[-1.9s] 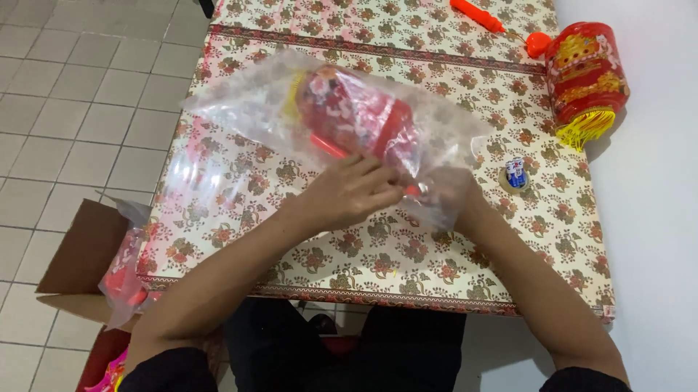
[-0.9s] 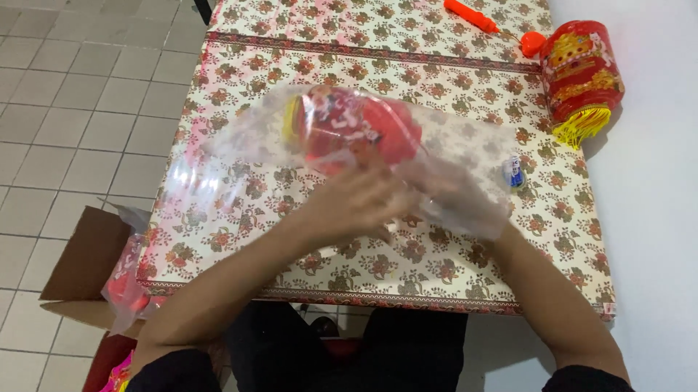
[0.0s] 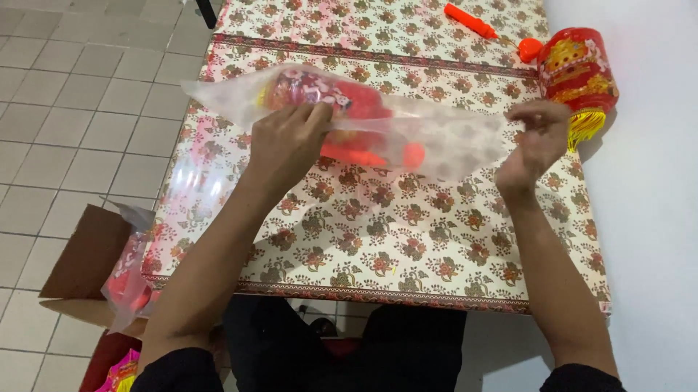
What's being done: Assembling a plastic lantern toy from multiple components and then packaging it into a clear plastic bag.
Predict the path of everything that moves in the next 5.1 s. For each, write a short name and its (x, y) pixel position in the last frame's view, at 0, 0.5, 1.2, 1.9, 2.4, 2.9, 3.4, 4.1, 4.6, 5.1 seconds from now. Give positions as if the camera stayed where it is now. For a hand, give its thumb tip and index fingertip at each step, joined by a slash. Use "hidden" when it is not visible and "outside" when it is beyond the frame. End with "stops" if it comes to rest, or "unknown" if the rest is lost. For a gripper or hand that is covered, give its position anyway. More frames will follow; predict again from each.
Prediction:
red toy lantern with yellow tassel and orange handle: (330, 107) (354, 106) (359, 121) (359, 153) (369, 143) (365, 149) (368, 154) stops
clear plastic bag: (360, 122) (379, 112) (392, 114) (376, 123) (394, 116) (394, 125) (387, 144) (415, 150) (394, 159) (383, 165)
left hand: (330, 117)/(326, 116) (302, 119)/(299, 98) (265, 71)/(253, 56) (221, 63)/(220, 66) (299, 107)/(300, 98) (285, 103)/(296, 93) (254, 102)/(278, 78) (363, 158)/(361, 141) (367, 173)/(386, 136) (356, 192)/(376, 128)
right hand: (518, 131)/(520, 111) (476, 117)/(475, 116) (502, 102)/(496, 104) (506, 103)/(495, 106) (495, 112)/(487, 104) (487, 123)/(483, 104) (492, 123)/(492, 122) (536, 104)/(541, 83) (405, 199)/(409, 161) (440, 154)/(438, 137)

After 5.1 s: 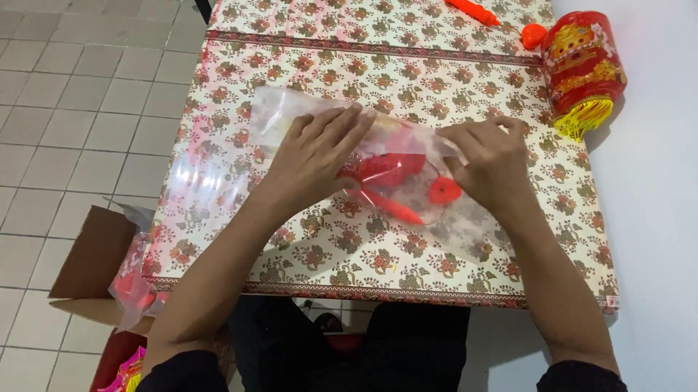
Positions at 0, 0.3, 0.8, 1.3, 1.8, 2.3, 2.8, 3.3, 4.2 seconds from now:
red toy lantern with yellow tassel and orange handle: (371, 150) (364, 144) (343, 87) (383, 110) (380, 97) (342, 130) (356, 140) (362, 143) (357, 146)
clear plastic bag: (382, 161) (373, 146) (359, 57) (390, 65) (440, 74) (366, 125) (367, 136) (373, 149) (373, 148)
left hand: (354, 190)/(372, 123) (351, 161)/(354, 114) (289, 83)/(304, 92) (353, 170)/(351, 84) (373, 146)/(334, 65) (352, 159)/(358, 104) (361, 179)/(366, 111) (356, 157)/(362, 129) (352, 165)/(359, 125)
right hand: (440, 148)/(437, 130) (464, 129)/(474, 105) (474, 95)/(472, 86) (392, 168)/(433, 88) (391, 151)/(387, 113) (416, 137)/(452, 91) (397, 168)/(403, 130) (388, 153)/(397, 128) (382, 162)/(388, 150)

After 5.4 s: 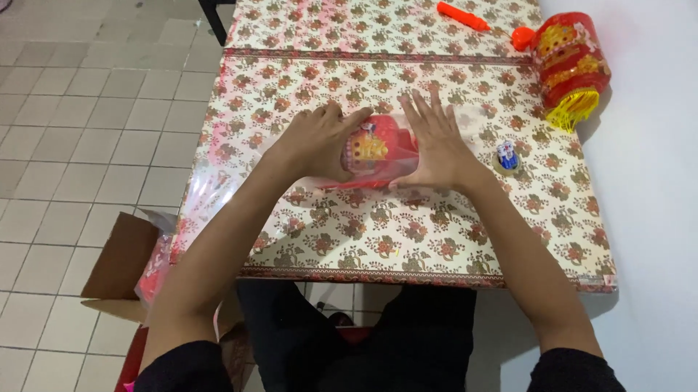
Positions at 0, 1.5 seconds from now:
red toy lantern with yellow tassel and orange handle: (369, 147) (300, 139)
clear plastic bag: (376, 147) (314, 136)
left hand: (351, 180)/(367, 111) (345, 184)/(242, 145)
right hand: (388, 191)/(403, 101) (335, 181)/(284, 57)

